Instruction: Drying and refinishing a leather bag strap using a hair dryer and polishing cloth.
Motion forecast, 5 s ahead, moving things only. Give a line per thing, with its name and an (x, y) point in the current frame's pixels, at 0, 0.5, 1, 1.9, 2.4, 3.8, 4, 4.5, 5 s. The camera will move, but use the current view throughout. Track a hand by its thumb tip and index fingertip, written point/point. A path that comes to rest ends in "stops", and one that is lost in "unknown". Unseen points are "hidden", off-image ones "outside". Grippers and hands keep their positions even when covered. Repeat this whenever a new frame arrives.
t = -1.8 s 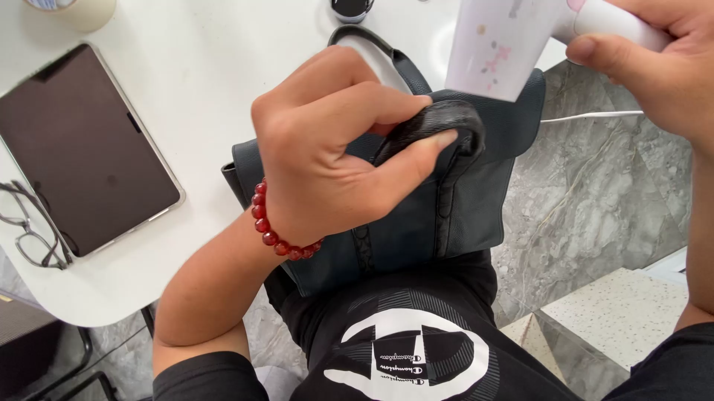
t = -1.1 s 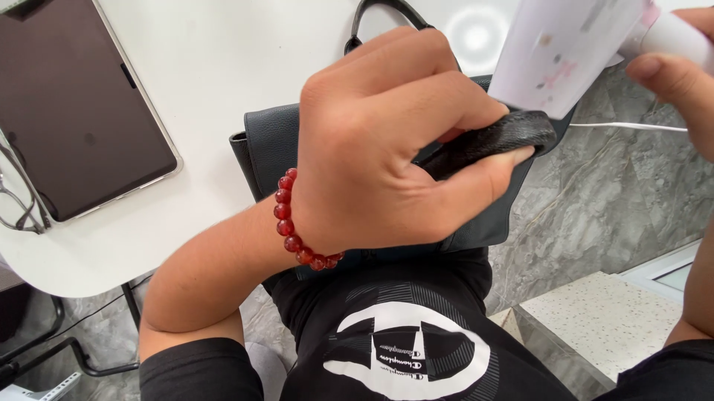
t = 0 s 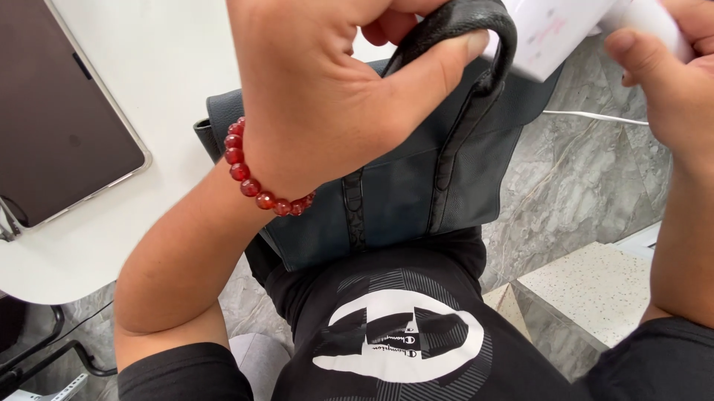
white and pink hair dryer: (563, 20) (624, 16) (597, 161) (598, 222) (560, 28) (468, 111) (452, 149) (453, 212) (454, 199)
dark blue-grey leather bag: (390, 162) (391, 159) (401, 151) (417, 138) (466, 109) (384, 106) (374, 116) (380, 125) (374, 130)
left hand: (449, 41)/(404, 51) (429, 34)/(371, 59) unknown
right hand: (615, 52)/(622, 37) (659, 77)/(640, 77) (617, 153)/(629, 127) (520, 201)/(547, 174) (608, 76)/(594, 59) (498, 165)/(496, 118) (484, 200)/(479, 147) (471, 203)/(480, 151) (471, 152)/(489, 126)

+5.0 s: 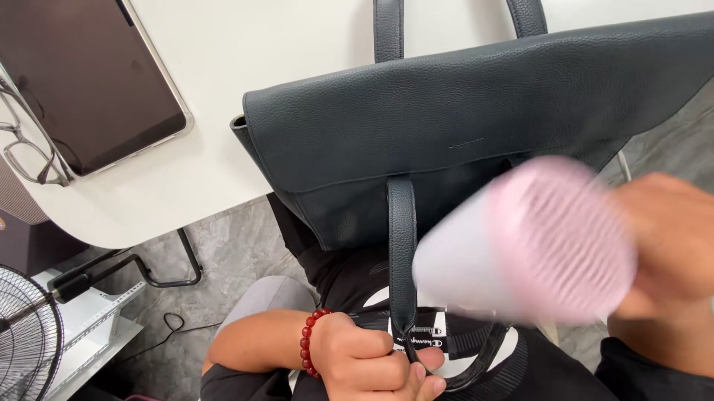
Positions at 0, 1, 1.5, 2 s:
white and pink hair dryer: (527, 245) (540, 215) (553, 238) (625, 273)
left hand: (427, 342)/(437, 371) (435, 344)/(441, 374) (444, 349)/(445, 372) (444, 356)/(433, 361)
right hand: (569, 202)/(597, 166) (575, 222)/(610, 171) (649, 206)/(685, 162) (670, 269)/(713, 212)

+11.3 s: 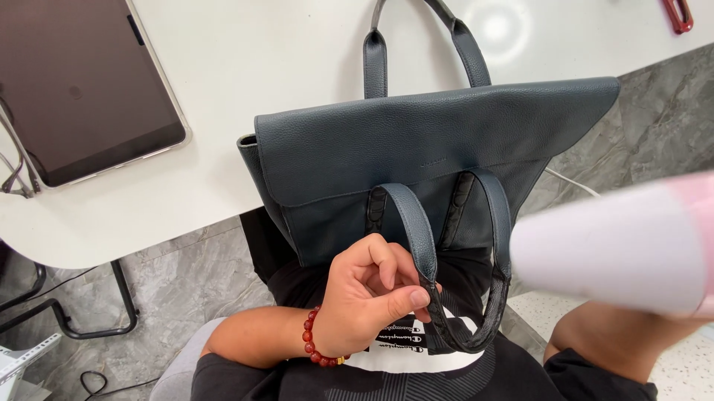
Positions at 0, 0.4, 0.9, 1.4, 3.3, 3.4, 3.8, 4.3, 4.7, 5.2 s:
white and pink hair dryer: hidden (613, 199) (594, 214) (587, 205) hidden (632, 280) (634, 239) (616, 221) (570, 245) (557, 261)
dark blue-grey leather bag: (413, 167) (411, 167) (415, 176) (409, 185) (416, 173) (409, 171) (395, 173) stops
left hand: (418, 289)/(390, 280) (395, 308)/(375, 293) (390, 337)/(381, 320) outside (465, 282)/(478, 275) (471, 285)/(482, 282) (472, 287)/(486, 287) (469, 293)/(480, 292) (468, 290)/(479, 289) (468, 287)/(480, 286)

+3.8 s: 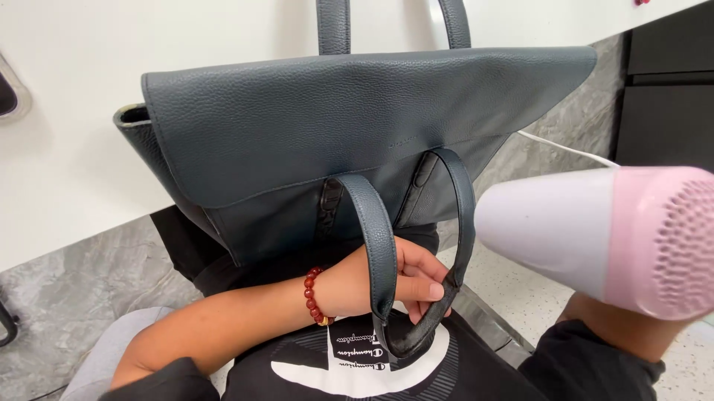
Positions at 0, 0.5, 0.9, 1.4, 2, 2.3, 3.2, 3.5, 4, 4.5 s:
white and pink hair dryer: (605, 236) (597, 221) (556, 252) (540, 270) (559, 152) (500, 163) (499, 276) (525, 223) (542, 287) (586, 124)
dark blue-grey leather bag: (346, 147) (346, 151) (344, 150) (341, 149) (340, 151) (332, 149) stops
left hand: (436, 290)/(449, 287) (434, 300)/(444, 294) (434, 297)/(444, 292) (434, 293)/(445, 288) (432, 295)/(441, 289) (435, 306)/(434, 293) (429, 298)/(436, 286) (425, 292)/(433, 284) (423, 285)/(431, 278) (418, 281)/(428, 275)
right hand: (609, 324)/(607, 253) (590, 225)/(625, 175) (553, 251)/(587, 201) (546, 264)/(573, 207) (576, 208)/(590, 137) (566, 207)/(573, 133) (575, 276)/(570, 195) (591, 246)/(594, 147) (625, 284)/(598, 193) (626, 269)/(616, 186)

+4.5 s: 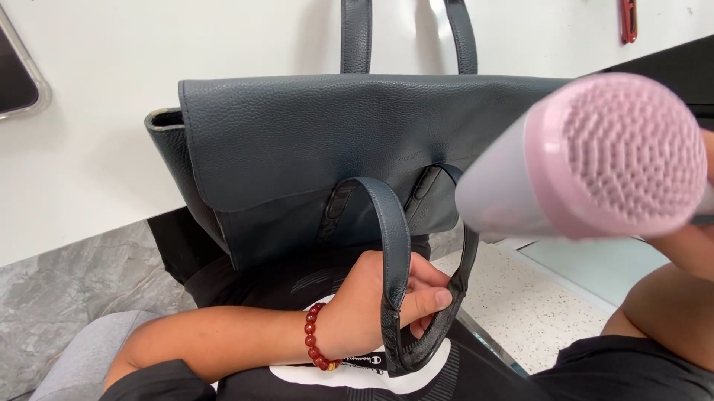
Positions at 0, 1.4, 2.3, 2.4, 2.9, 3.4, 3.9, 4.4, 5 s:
white and pink hair dryer: (589, 165) (548, 150) (569, 126) (556, 137) (533, 142) (507, 163) (499, 264) (541, 179) (569, 163)
dark blue-grey leather bag: (359, 162) (385, 160) (377, 162) (378, 159) (376, 164) (370, 162) (372, 156) (388, 157) (466, 169)
left hand: (445, 296)/(450, 292) (450, 310)/(450, 287) (459, 333)/(465, 286) (461, 339)/(471, 286) (477, 363)/(483, 291) (477, 369)/(481, 298) (472, 365)/(471, 303) (477, 376)/(473, 301) (467, 332)/(468, 297)
right hand: (618, 295)/(616, 221) (585, 206)/(627, 142) (583, 183)/(596, 131) (581, 190)/(596, 135) (564, 198)/(588, 141) (553, 202)/(576, 143) (571, 282)/(572, 221) (551, 232)/(561, 183) (565, 193)/(606, 166)

